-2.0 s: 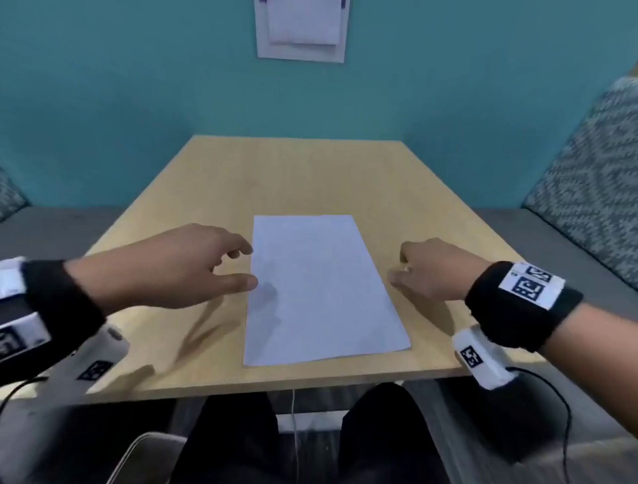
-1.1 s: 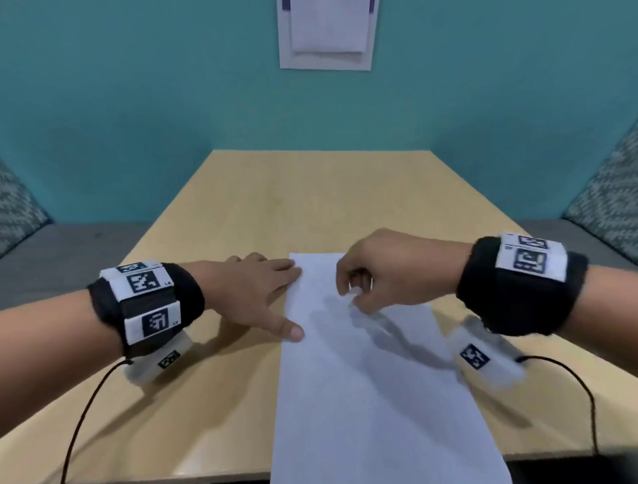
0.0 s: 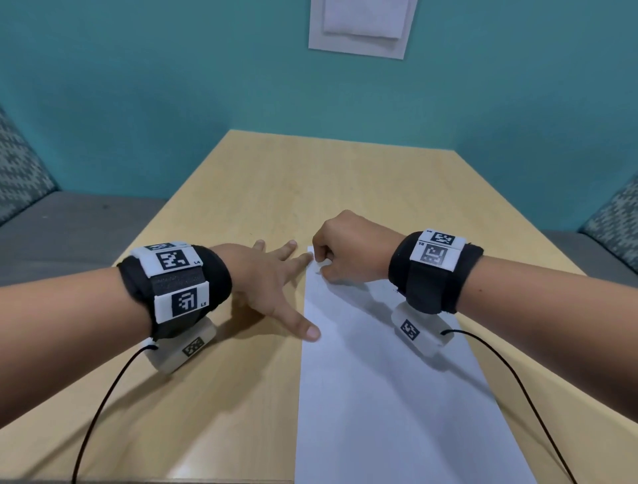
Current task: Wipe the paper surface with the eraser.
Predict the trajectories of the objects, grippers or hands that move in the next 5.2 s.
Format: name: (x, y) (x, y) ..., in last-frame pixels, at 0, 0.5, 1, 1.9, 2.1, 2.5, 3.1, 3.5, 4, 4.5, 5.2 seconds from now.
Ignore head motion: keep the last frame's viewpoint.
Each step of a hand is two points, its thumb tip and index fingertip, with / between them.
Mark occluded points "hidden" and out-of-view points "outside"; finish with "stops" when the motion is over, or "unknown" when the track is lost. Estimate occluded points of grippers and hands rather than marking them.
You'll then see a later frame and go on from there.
white sheet of paper: (391, 361) (391, 361) (391, 361) (397, 363) (397, 363) (397, 361) (397, 363) (406, 356) stops
small white eraser: (323, 264) (325, 271) (315, 273) (323, 279) (325, 270) (321, 277) (331, 257) (353, 279) (337, 270) (340, 281) (334, 269)
left hand: (316, 340)/(310, 255) (316, 340)/(309, 255) (316, 341)/(310, 255) (321, 345)/(312, 260) (322, 344)/(312, 257) (321, 344)/(310, 256) (322, 344)/(312, 256) (329, 341)/(321, 257) stops
right hand: (324, 268)/(319, 263) (329, 272)/(324, 266) (321, 274)/(316, 270) (329, 280)/(321, 274) (331, 272)/(323, 269) (325, 280)/(320, 273) (335, 261)/(332, 256) (356, 279)/(351, 273) (344, 274)/(336, 268) (346, 281)/(338, 276) (341, 273)/(334, 268)

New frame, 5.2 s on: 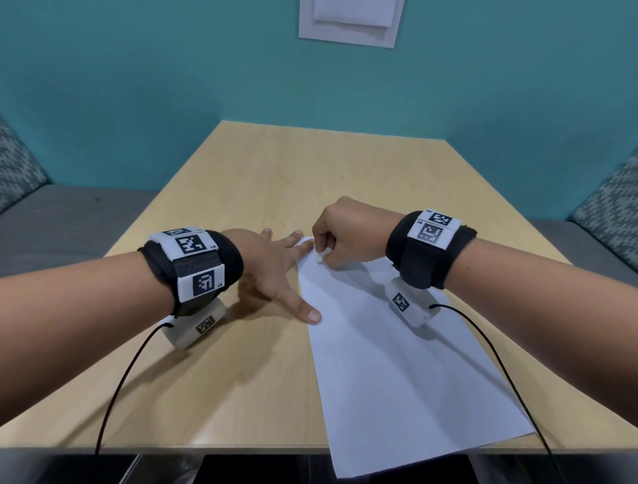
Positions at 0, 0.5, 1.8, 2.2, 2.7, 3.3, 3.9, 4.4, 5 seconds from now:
white sheet of paper: (393, 335) (398, 331) (401, 312) (402, 311) (403, 316) (403, 318) (401, 318) (400, 317) (394, 349)
small white eraser: (323, 254) (378, 276) (342, 309) (358, 292) (362, 288) (356, 299) (350, 307) (343, 303) (397, 300)
left hand: (319, 324)/(311, 242) (329, 314)/(299, 272) (309, 343)/(333, 266) (307, 342)/(331, 262) (318, 347)/(340, 259) (317, 347)/(340, 261) (316, 345)/(343, 261) (315, 346)/(343, 266) (294, 318)/(336, 249)
right hand: (330, 257)/(323, 253) (379, 281)/(377, 276) (344, 315)/(335, 307) (361, 298)/(353, 290) (362, 293)/(359, 283) (362, 304)/(353, 298) (351, 313)/(349, 308) (349, 308)/(342, 300) (405, 306)/(400, 300)

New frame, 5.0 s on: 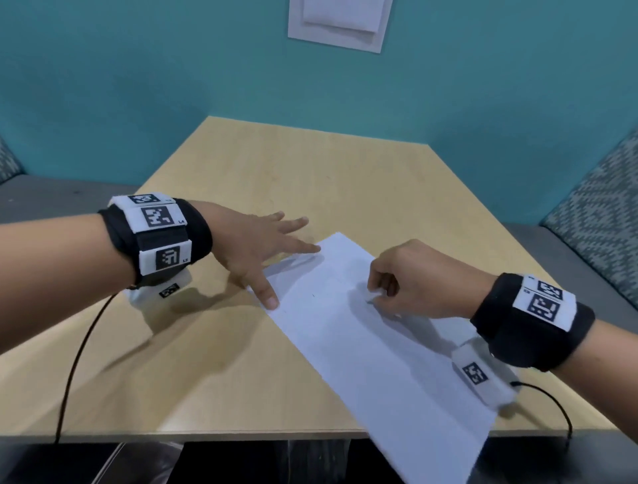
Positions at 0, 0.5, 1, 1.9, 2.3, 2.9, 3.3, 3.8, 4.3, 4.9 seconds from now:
white sheet of paper: (371, 341) (341, 362) (340, 366) stops
small white eraser: (375, 294) (362, 310) (343, 288) (371, 291) (350, 288) (356, 284) (358, 288) (362, 288) (359, 307) (346, 291)
left hand: (275, 310)/(318, 245) (306, 348)/(320, 274) (309, 348)/(323, 264) (329, 353)/(333, 263) (330, 354)/(335, 264) (329, 356)/(336, 266) (328, 355)/(340, 267) (328, 357)/(341, 269) (329, 357)/(339, 266) (334, 357)/(342, 270)
right hand: (382, 300)/(377, 294) (364, 318)/(359, 306) (350, 292)/(341, 286) (373, 293)/(367, 285) (354, 291)/(348, 285) (357, 287)/(352, 280) (363, 292)/(357, 286) (368, 293)/(363, 289) (364, 310)/(361, 305) (348, 297)/(345, 289)

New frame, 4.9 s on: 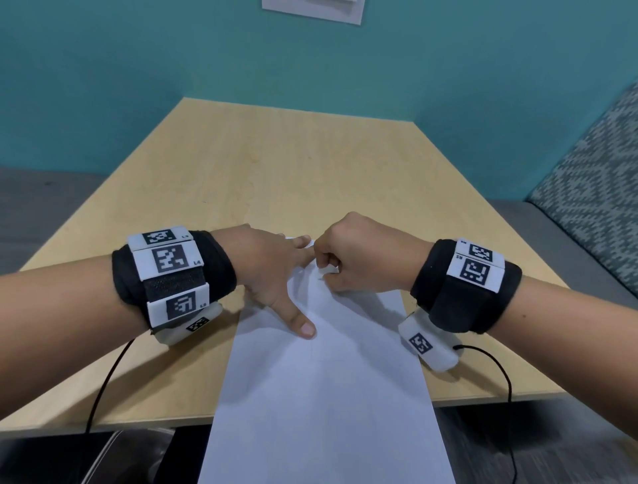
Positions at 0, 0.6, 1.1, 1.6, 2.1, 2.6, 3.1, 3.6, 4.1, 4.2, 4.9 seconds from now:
white sheet of paper: (324, 349) (370, 347) (371, 347) (372, 342) (318, 333) (319, 333) (317, 332) (358, 333) (370, 333) (371, 336) (369, 338)
small white eraser: (327, 270) (360, 279) (342, 276) (369, 269) (381, 292) (354, 271) (356, 258) (375, 290) (360, 273) (347, 259) (338, 260)
left hand: (316, 337)/(324, 250) (310, 336)/(319, 247) (307, 337)/(315, 247) (302, 330)/(322, 247) (318, 323)/(326, 251) (315, 338)/(328, 245) (318, 337)/(328, 242) (340, 318)/(306, 256) (309, 318)/(308, 243) (307, 321)/(309, 242) (306, 324)/(312, 242)
right hand: (330, 277)/(326, 269) (363, 284)/(361, 279) (349, 282)/(349, 281) (373, 276)/(364, 271) (380, 298)/(371, 290) (359, 272)/(349, 263) (360, 261)/(352, 252) (376, 293)/(371, 288) (365, 276)/(357, 271) (350, 263)/(345, 259) (344, 261)/(345, 262)

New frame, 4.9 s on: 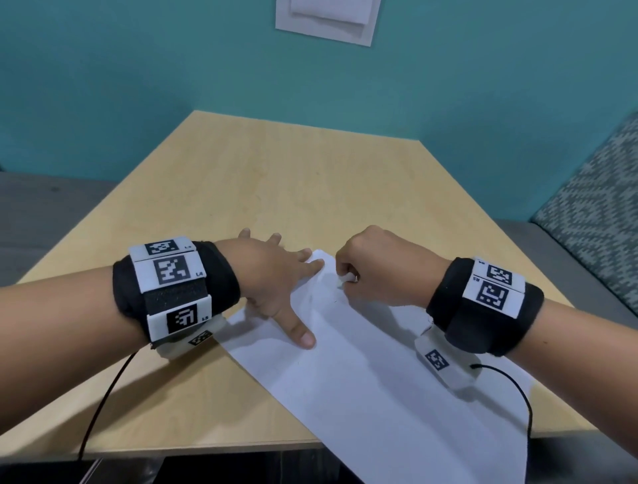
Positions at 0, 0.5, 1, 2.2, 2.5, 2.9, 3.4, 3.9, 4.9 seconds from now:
white sheet of paper: (377, 363) (368, 361) (320, 369) (321, 377) (340, 377) (342, 374) (342, 375) (343, 376) (348, 383)
small white eraser: (346, 279) (389, 305) (386, 304) (371, 293) (387, 315) (371, 296) (385, 291) (372, 297) (381, 389)
left hand: (312, 346)/(319, 260) (306, 340)/(333, 272) (343, 365)/(338, 289) (348, 366)/(344, 275) (358, 358)/(325, 295) (358, 361)/(348, 274) (359, 360)/(351, 268) (357, 359)/(353, 267) (246, 311)/(295, 295)
right hand: (352, 281)/(354, 283) (395, 309)/(390, 305) (391, 310)/(382, 303) (373, 299)/(370, 290) (389, 321)/(386, 312) (376, 301)/(374, 295) (389, 297)/(386, 296) (378, 299)/(374, 293) (377, 398)/(372, 386)

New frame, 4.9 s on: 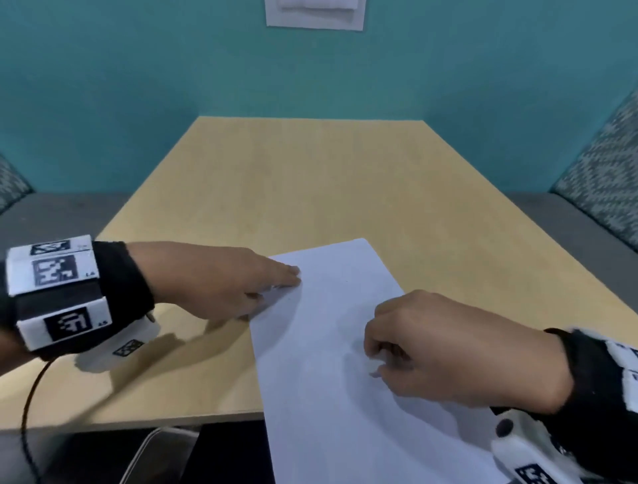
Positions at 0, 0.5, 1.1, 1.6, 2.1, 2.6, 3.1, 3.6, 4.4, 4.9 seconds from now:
white sheet of paper: (355, 357) (365, 358) (368, 356) (367, 353) (369, 355) (372, 358) (372, 356) (353, 306) (341, 305) (342, 306)
small white eraser: (382, 357) (390, 357) (290, 298) (286, 293) (289, 322) (290, 295) (307, 318) (381, 344) (331, 337) (334, 322)
left hand: (254, 296)/(300, 280) (285, 381)/(282, 306) (285, 365)/(299, 275) (283, 370)/(292, 269) (284, 371)/(290, 270) (284, 371)/(288, 267) (287, 369)/(290, 263) (298, 348)/(287, 299) (305, 345)/(328, 271) (303, 347)/(328, 272)
right hand: (378, 366)/(374, 356) (386, 362)/(398, 352) (295, 298)/(285, 291) (292, 298)/(284, 293) (293, 326)/(284, 317) (294, 298)/(289, 290) (309, 321)/(301, 312) (384, 346)/(377, 337) (335, 339)/(332, 336) (337, 323)/(336, 324)

